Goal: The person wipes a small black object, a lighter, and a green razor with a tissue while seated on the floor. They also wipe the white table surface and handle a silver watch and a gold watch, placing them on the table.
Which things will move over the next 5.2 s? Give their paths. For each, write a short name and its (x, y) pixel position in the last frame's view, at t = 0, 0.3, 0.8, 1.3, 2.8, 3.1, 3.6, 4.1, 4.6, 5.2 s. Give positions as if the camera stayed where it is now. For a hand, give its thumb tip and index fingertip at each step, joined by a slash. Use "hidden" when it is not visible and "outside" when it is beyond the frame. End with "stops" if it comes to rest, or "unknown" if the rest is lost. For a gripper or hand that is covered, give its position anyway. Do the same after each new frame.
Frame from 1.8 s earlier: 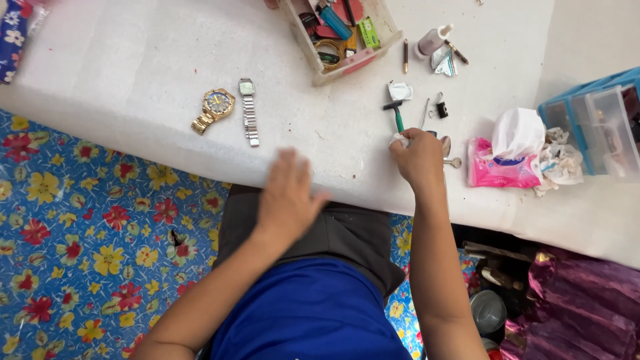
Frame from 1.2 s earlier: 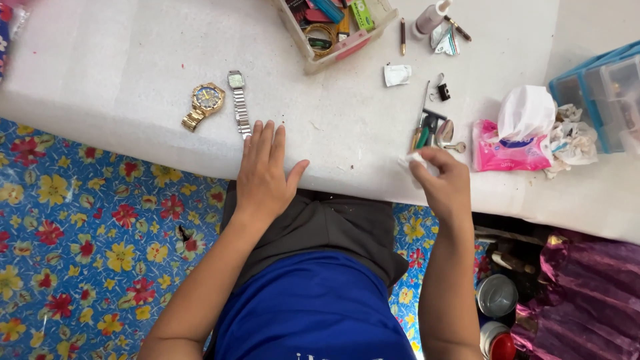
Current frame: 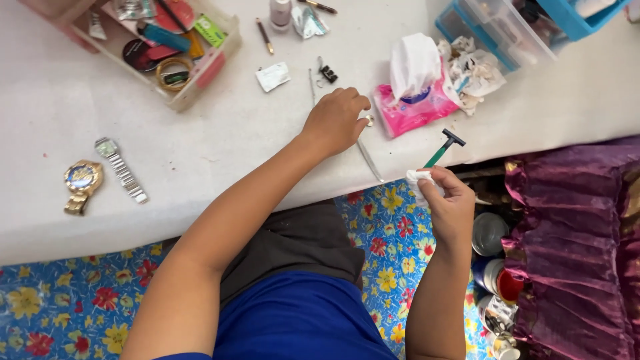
green razor: (442, 151) (457, 153) (378, 164) (334, 158) (382, 159) (366, 159) (375, 156) (371, 158) (380, 159) (366, 160)
white tissue: (418, 181) (428, 180) (351, 189) (161, 154) (328, 239) (330, 261) (318, 248) (343, 259) (340, 244) (248, 162)
left hand: (362, 120)/(365, 109) (392, 118)/(394, 99) (352, 201)/(343, 180) (154, 166)/(151, 144) (318, 238)/(322, 229) (321, 259)/(333, 255) (306, 253)/(308, 244) (336, 255)/(347, 251) (334, 249)/(339, 233) (236, 168)/(240, 167)
right hand: (418, 182)/(420, 174) (430, 178)/(432, 168) (357, 192)/(355, 179) (321, 183)/(325, 173) (366, 183)/(372, 176) (355, 182)/(360, 173) (363, 183)/(368, 173) (361, 183)/(364, 173) (365, 185)/(370, 178) (353, 186)/(357, 179)

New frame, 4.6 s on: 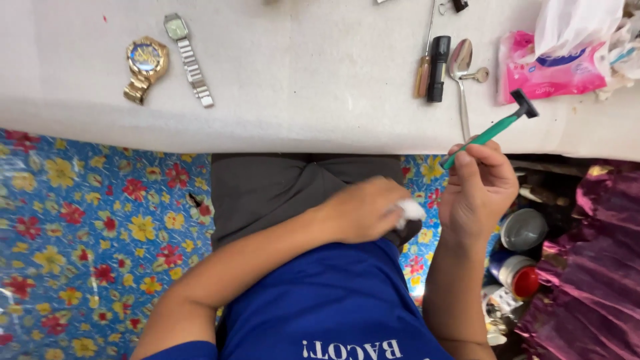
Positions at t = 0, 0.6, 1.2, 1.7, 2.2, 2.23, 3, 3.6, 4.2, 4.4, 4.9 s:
green razor: (494, 129) (476, 126) (470, 129) (473, 127) (464, 122) (464, 124) (464, 128) (469, 128) (467, 126) (456, 124) (415, 120)
white tissue: (409, 211) (338, 90) (349, 107) (319, 77) (339, 57) (353, 75) (378, 47) (302, 14) (377, 93) (391, 159) (319, 128)
left hand: (401, 214)/(410, 199) (323, 94)/(327, 94) (335, 112)/(338, 113) (311, 71)/(319, 61) (325, 71)/(334, 56) (336, 85)/(346, 74) (362, 54)/(368, 54) (293, 37)/(304, 14) (370, 102)/(377, 99) (381, 152)/(392, 153) (308, 121)/(322, 108)
right hand: (460, 154)/(471, 147) (447, 152)/(456, 145) (443, 154)/(451, 147) (444, 153)/(453, 146) (436, 150)/(443, 141) (435, 150)/(442, 141) (438, 154)/(446, 147) (443, 153)/(450, 147) (443, 152)/(450, 144) (434, 152)/(440, 145) (395, 150)/(406, 141)

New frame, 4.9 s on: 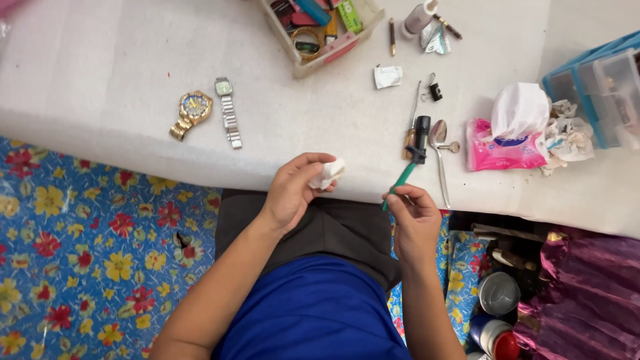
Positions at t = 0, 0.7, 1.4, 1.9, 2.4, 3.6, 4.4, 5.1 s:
green razor: (405, 174) (378, 172) (340, 162) (363, 165) (375, 170) (383, 173) (354, 185) (360, 177)
white tissue: (329, 173) (315, 143) (315, 139) (320, 141) (314, 138) (326, 164) (329, 172) (328, 176)
left hand: (321, 167)/(332, 158) (316, 149)/(317, 149) (317, 148)/(311, 150) (318, 146)/(313, 143) (315, 140)/(310, 130) (323, 168)/(326, 156) (330, 177)/(327, 161) (329, 178)/(326, 166)
right hand: (389, 197)/(398, 191) (365, 194)/(373, 186) (343, 185)/(348, 166) (362, 183)/(358, 163) (373, 181)/(359, 169) (383, 187)/(382, 172) (353, 192)/(349, 176) (358, 183)/(356, 168)

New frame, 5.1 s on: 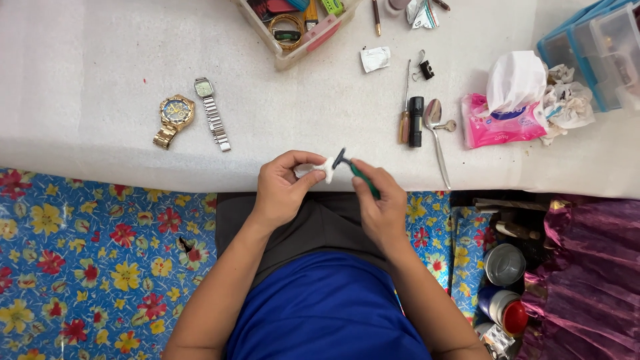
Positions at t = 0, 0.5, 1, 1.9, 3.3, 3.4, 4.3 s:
green razor: (356, 171) (350, 140) (345, 135) stops
white tissue: (324, 169) (306, 161) (317, 169) (316, 178) (334, 171) (333, 167) (345, 169)
white tissue: hidden hidden hidden hidden (340, 163) (339, 161) (324, 163)
left hand: (326, 171)/(322, 159) (307, 158)/(300, 146) (312, 165)/(312, 155) (325, 176)/(317, 162) (329, 173)/(319, 159) (322, 168)/(318, 163) (292, 142)/(301, 144)
right hand: (356, 173)/(352, 158) (356, 149)/(356, 132) (322, 173)/(323, 158) (327, 181)/(329, 170) (337, 173)/(348, 153) (338, 171)/(356, 158) (360, 165)/(341, 147)

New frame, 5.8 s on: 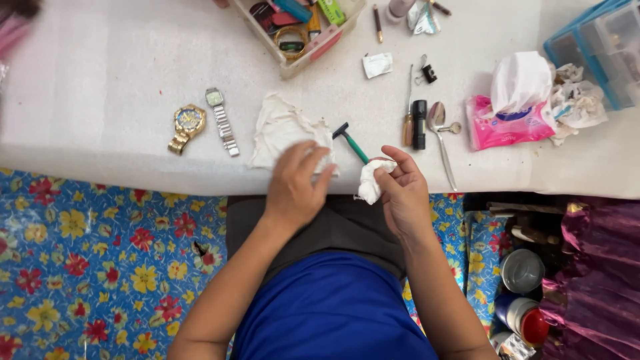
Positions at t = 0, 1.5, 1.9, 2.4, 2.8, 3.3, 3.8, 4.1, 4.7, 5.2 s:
white tissue: (373, 179) (352, 169) (356, 174) (331, 175) (334, 175) (331, 169) (325, 188) (327, 195) (336, 204) (326, 220)
left hand: (333, 167)/(327, 149) (352, 191)/(350, 186) (340, 183)/(334, 179) (281, 150)/(281, 153) (342, 181)/(318, 178) (303, 153)/(314, 155) (303, 173)/(303, 163) (322, 209)/(316, 164) (340, 197)/(322, 191) (324, 201)/(317, 197)
right hand: (375, 172)/(384, 150) (360, 176)/(373, 162) (373, 175)/(384, 163) (363, 178)/(363, 172) (343, 164)/(347, 162) (359, 155)/(356, 153) (351, 183)/(359, 179) (354, 181)/(365, 181) (352, 186)/(344, 165) (331, 241)/(319, 194)

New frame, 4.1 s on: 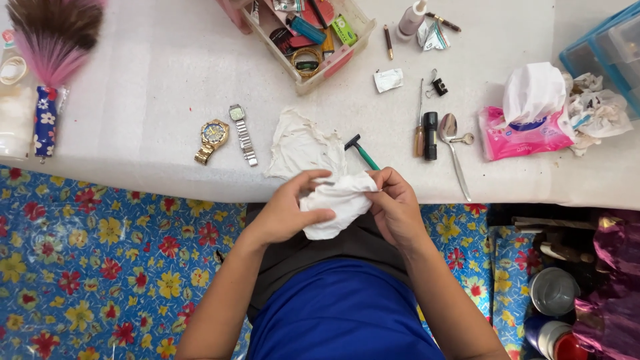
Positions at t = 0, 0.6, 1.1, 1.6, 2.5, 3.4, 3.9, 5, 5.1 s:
white tissue: (338, 203) (346, 211) (334, 225) (335, 201) (331, 198) (344, 199) (330, 185) (347, 229) (346, 233)
left hand: (333, 216)/(328, 174) (349, 205)/(333, 199) (332, 207)/(326, 203) (325, 186)/(322, 186) (327, 188)/(307, 174) (335, 192)/(337, 172) (328, 172)/(320, 165) (331, 246)/(287, 143) (332, 268)/(322, 165)
right hand: (364, 190)/(375, 190) (363, 195)/(354, 175) (339, 245)/(328, 200) (342, 203)/(340, 188) (350, 189)/(350, 171) (354, 184)/(364, 181) (350, 194)/(355, 181) (355, 225)/(355, 221) (354, 235)/(350, 233)

